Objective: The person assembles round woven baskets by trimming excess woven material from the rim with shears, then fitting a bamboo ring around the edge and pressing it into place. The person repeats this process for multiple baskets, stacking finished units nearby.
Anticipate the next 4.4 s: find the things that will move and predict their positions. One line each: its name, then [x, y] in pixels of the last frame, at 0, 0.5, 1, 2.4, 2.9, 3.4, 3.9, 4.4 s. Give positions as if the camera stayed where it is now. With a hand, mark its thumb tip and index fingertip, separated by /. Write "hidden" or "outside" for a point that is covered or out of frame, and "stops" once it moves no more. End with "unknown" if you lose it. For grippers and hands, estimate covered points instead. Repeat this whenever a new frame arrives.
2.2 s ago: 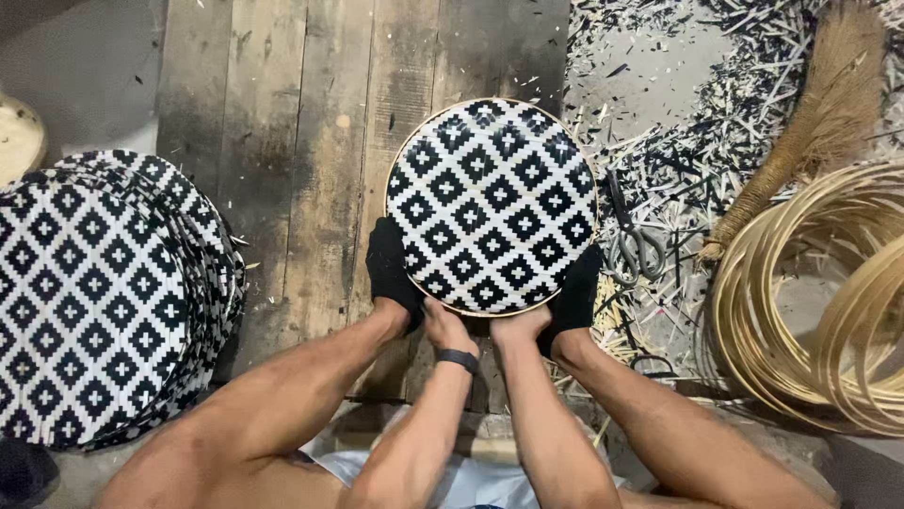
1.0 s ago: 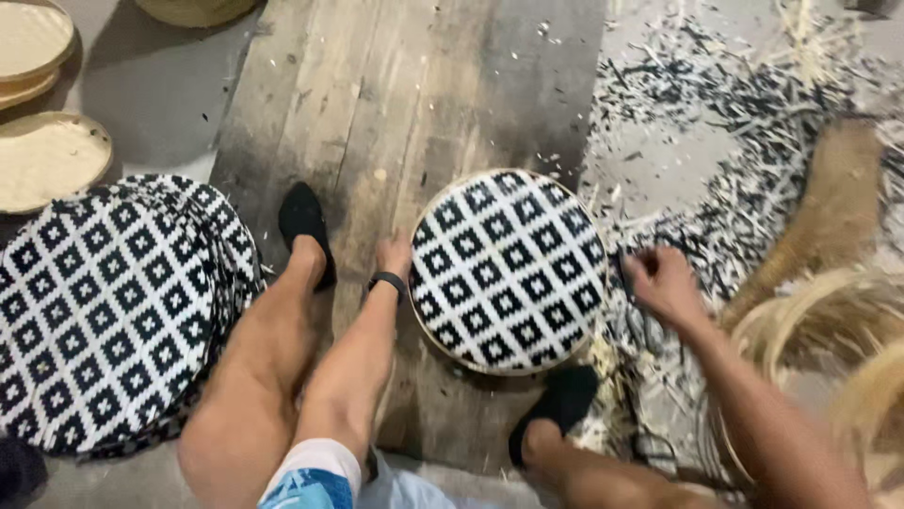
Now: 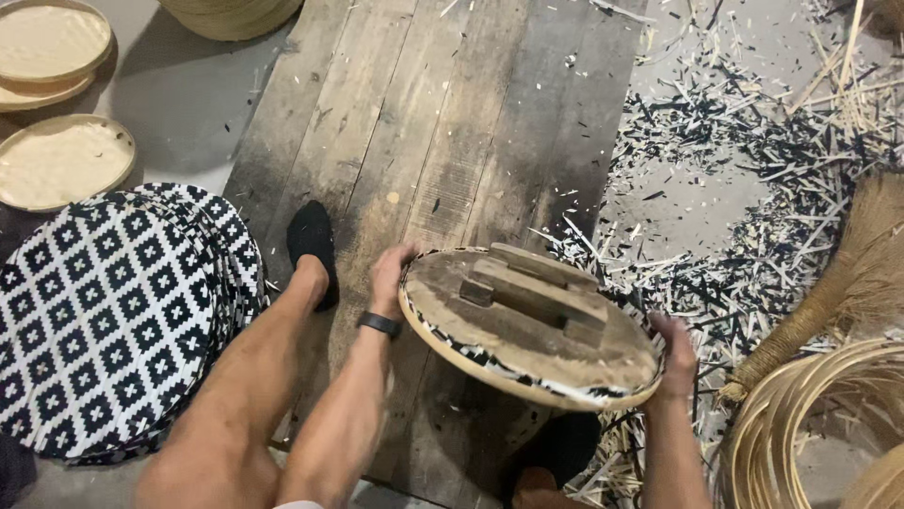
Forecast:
black-and-white woven basket with bamboo rim: [525, 339] [508, 324] [502, 324] [508, 321] [498, 311] stops
round wooden mold: [531, 318] [508, 319] [503, 321] [508, 320] [498, 310] [497, 307] stops
large metal shears: [650, 353] [650, 353] [650, 353] [651, 351] [611, 337] [599, 307] [600, 338] [596, 299]
left hand: [400, 246]/[409, 246] [420, 278]/[399, 271] [489, 330]/[442, 293] [484, 339]/[453, 295] [474, 299]/[483, 253] [476, 299]/[485, 254] [474, 305]/[429, 276] [469, 323]/[435, 289]
right hand: [694, 319]/[661, 311] [583, 322]/[607, 309] [510, 309]/[527, 281] [637, 387]/[650, 384] [594, 355]/[609, 348] [592, 331]/[611, 327] [587, 359]/[607, 354] [592, 329]/[605, 315]

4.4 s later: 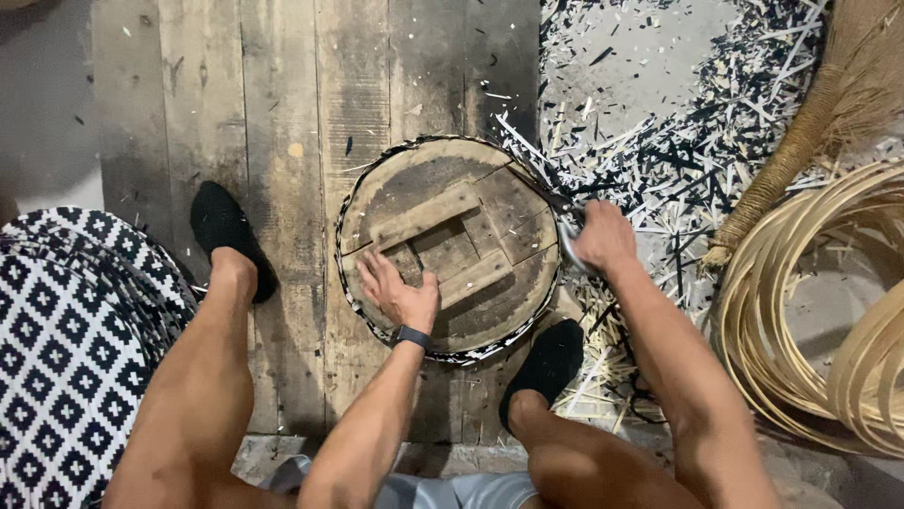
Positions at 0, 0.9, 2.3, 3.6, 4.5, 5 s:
black-and-white woven basket with bamboo rim: [449, 250] [441, 248] [454, 254] [454, 264] [457, 268] [453, 272]
round wooden mold: [449, 247] [444, 247] [457, 252] [456, 263] [459, 267] [454, 272]
large metal shears: [565, 215] [584, 259] [580, 237] [594, 250] [573, 225] [566, 234]
left hand: [427, 276]/[377, 249] [412, 256]/[387, 206] [436, 268]/[369, 251] [432, 273]/[386, 224] [430, 269]/[396, 211] [428, 266]/[409, 206]
right hand: [573, 237]/[586, 216] [580, 278]/[601, 279] [586, 255]/[601, 252] [595, 266]/[611, 272] [587, 232]/[598, 228] [584, 239]/[593, 231]

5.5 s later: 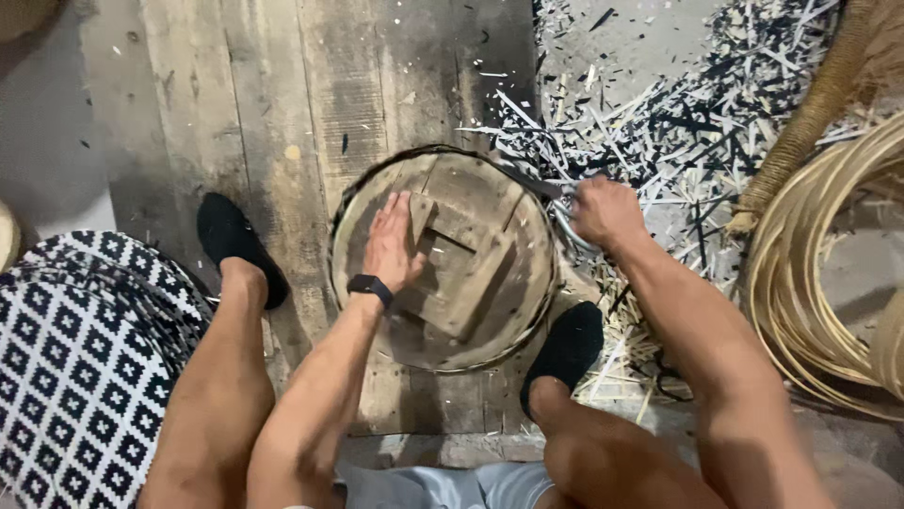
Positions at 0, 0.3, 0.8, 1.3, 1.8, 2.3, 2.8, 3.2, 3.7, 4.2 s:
large metal shears: [558, 198] [573, 243] [574, 257] [568, 228] [558, 198] [566, 218] [580, 233] [573, 205] [585, 239] [567, 203]
left hand: [421, 251]/[405, 189] [425, 258]/[356, 240] [423, 285]/[360, 278] [425, 286]/[361, 277] [429, 281]/[364, 270] [425, 277]/[370, 245] [422, 262]/[380, 217] [421, 261]/[380, 217] [416, 248]/[369, 218] [435, 281]/[366, 266]
right hand: [580, 210]/[584, 203] [569, 255]/[592, 243] [571, 268]/[596, 271] [579, 235]/[594, 238] [575, 214]/[590, 206] [582, 233]/[603, 218] [587, 249]/[610, 239] [584, 215]/[603, 209] [583, 246]/[609, 236] [573, 219]/[595, 205]

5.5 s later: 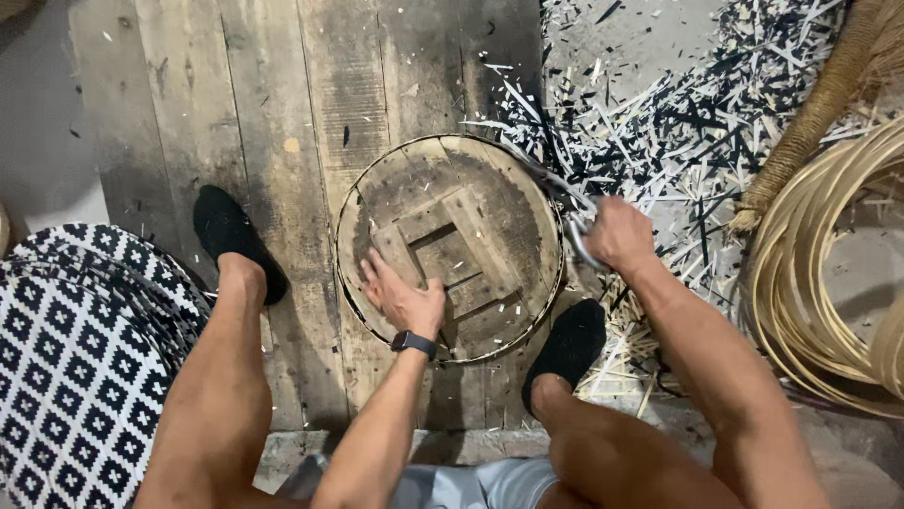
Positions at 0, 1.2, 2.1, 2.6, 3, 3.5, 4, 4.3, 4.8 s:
large metal shears: [575, 206] [573, 202] [553, 183] [578, 172] [604, 249] [629, 209] stops
left hand: [431, 280]/[365, 249] [420, 274]/[377, 227] [428, 247]/[380, 222] [446, 232]/[407, 203] [446, 205]/[451, 192] [500, 174]/[494, 162] [509, 184]/[498, 167] [508, 173]/[493, 161] [380, 176]/[365, 176]
right hand: [592, 226]/[602, 219] [581, 225]/[594, 224] [567, 195]/[581, 189] [576, 180]/[585, 179] [601, 247]/[615, 247] [614, 250]/[661, 215] [538, 255]/[545, 259] [538, 252]/[545, 254] [565, 242]/[571, 240]

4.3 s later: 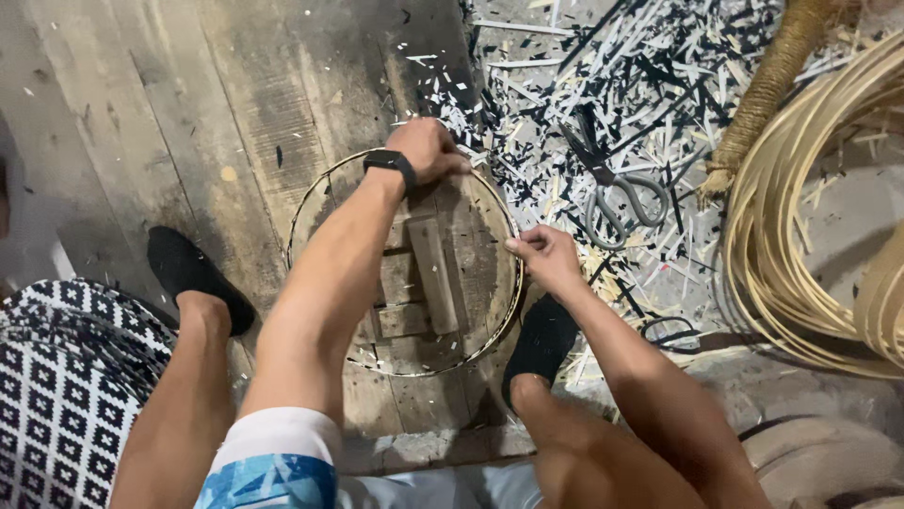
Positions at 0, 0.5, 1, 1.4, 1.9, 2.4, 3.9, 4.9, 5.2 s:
black-and-white woven basket with bamboo rim: [405, 263] [403, 265] [399, 265] [398, 245] [390, 223] [385, 232] [129, 274] [407, 256] [379, 257]
round wooden mold: [408, 263] [405, 267] [404, 265] [406, 241] [399, 219] [401, 224] [522, 289] hidden hidden
left hand: [464, 165]/[448, 152] [332, 179]/[318, 180] [298, 266]/[298, 271] [316, 280]/[322, 287] [384, 331]/[388, 331] [341, 303]/[340, 302] outside [283, 201]/[272, 208] [508, 363]/[503, 315]
right hand: [509, 243]/[518, 244] [536, 231]/[543, 226] [510, 287]/[515, 282] [519, 245]/[525, 238] [516, 270]/[516, 274] [489, 259]/[506, 236] [563, 266]/[520, 243] [483, 102]/[495, 96] [627, 104]/[656, 95]

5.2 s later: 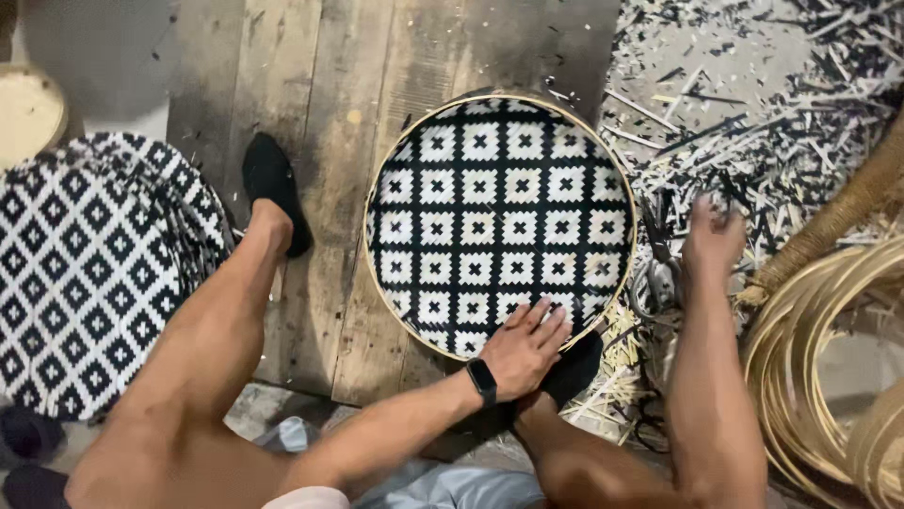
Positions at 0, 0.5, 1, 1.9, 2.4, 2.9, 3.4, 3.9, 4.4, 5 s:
black-and-white woven basket with bamboo rim: [500, 226] [456, 99] outside [280, 13] stops
flat black-and-white woven mat: [82, 290] [82, 290] [82, 290] [67, 292] [66, 307] outside [472, 192] [484, 192] [481, 187] [468, 190]
left hand: [548, 366]/[565, 319] [408, 233]/[433, 218] [304, 112]/[306, 79] [180, 330]/[148, 318] [173, 328]/[159, 331] outside [430, 316]/[444, 287] [361, 188]/[350, 176] [362, 186]/[348, 170] [336, 179]/[322, 170]
right hand: [706, 196]/[724, 200] [581, 325]/[582, 317] [588, 332]/[590, 326] [509, 318]/[509, 333] [519, 324]/[523, 327] [529, 305]/[521, 309] [603, 241]/[605, 235] [593, 244]/[601, 238] [589, 225]/[598, 227] outside

